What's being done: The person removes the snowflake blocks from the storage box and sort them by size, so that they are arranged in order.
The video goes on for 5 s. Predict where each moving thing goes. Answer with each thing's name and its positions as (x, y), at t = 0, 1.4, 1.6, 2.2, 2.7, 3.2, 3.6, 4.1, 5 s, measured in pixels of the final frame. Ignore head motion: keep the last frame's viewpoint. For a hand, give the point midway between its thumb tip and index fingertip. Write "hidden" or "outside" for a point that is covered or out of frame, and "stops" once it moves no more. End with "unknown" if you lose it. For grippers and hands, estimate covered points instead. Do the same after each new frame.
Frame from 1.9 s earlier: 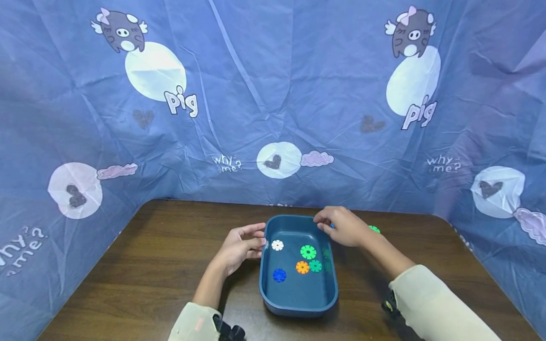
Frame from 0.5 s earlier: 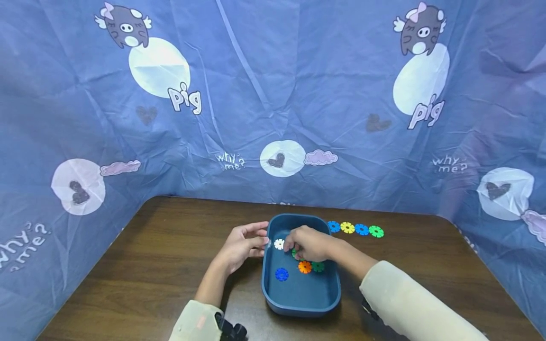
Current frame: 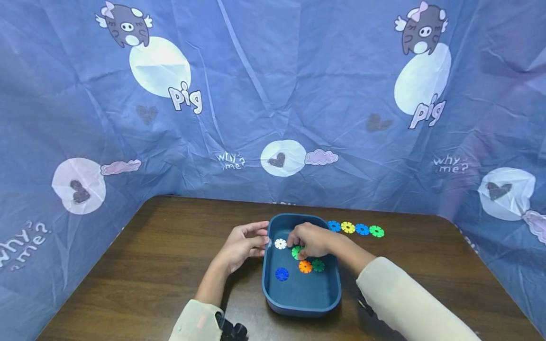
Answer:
light green snowflake block: (298, 253) (291, 260) (290, 260) (299, 242) (325, 218) (360, 206) (382, 215) (396, 226) (392, 233)
right hand: (288, 248) (284, 253) (284, 250) (295, 232) (321, 210) (357, 201) (378, 210) (392, 221) (390, 228)

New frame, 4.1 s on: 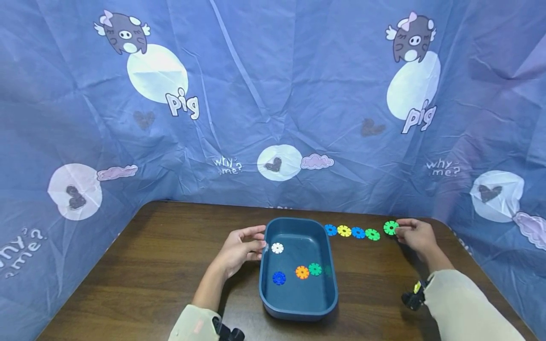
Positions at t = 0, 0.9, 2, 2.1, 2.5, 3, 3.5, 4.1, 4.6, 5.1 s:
orange snowflake block: (302, 272) (302, 272) (302, 272) (302, 272) (302, 272) (302, 272) (299, 271) (285, 273) (284, 273) (284, 268)
right hand: (387, 224) (386, 231) (364, 219) (356, 218) (324, 225) (294, 255) (297, 268) (282, 271) (278, 269) (279, 264)

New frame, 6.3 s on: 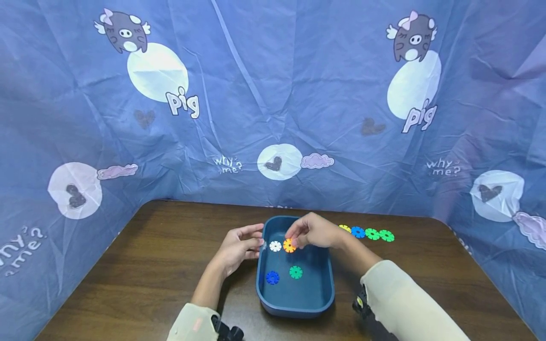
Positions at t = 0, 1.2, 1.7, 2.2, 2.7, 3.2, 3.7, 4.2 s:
orange snowflake block: (290, 245) (366, 202) (395, 211) (405, 226) (403, 234) stops
right hand: (288, 238) (360, 198) (388, 209) (398, 226) (398, 232) (399, 233) (400, 234) (393, 226)

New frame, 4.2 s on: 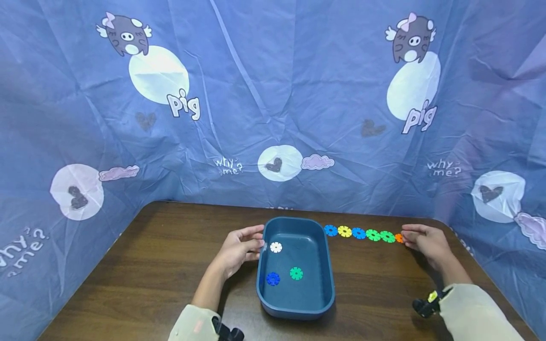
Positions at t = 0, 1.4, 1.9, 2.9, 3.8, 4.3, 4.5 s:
teal green snowflake block: (296, 274) (296, 274) (296, 274) (295, 273) (291, 275) (290, 265) (292, 258)
right hand: (394, 227) (305, 233) (290, 254) (287, 269) (286, 265) (285, 254) (288, 248)

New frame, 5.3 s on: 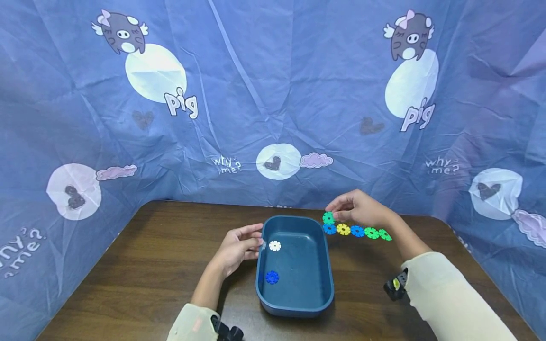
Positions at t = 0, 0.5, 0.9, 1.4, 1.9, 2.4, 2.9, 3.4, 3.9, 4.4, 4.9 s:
teal green snowflake block: (329, 219) (357, 209) (381, 215) (404, 229) (411, 233) (413, 236) stops
right hand: (325, 212) (353, 204) (375, 210) (399, 224) (408, 228) (410, 232) (408, 233) (410, 233) (403, 226) (367, 209) (330, 211)

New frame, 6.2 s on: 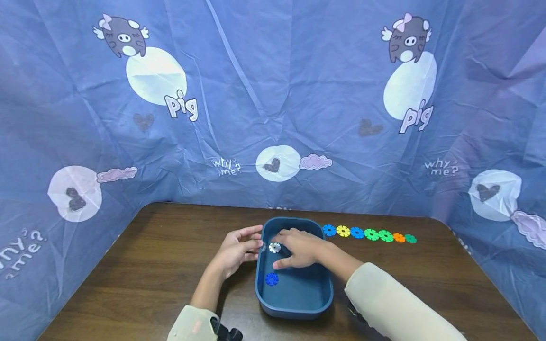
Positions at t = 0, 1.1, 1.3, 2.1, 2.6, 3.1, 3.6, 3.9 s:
white snowflake block: (275, 247) (280, 266) (280, 266) (283, 264) (283, 263) (291, 249) (313, 234) (338, 225)
right hand: (269, 250) (275, 262) (272, 261) (276, 261) (279, 252) (288, 240) (309, 226) (333, 218)

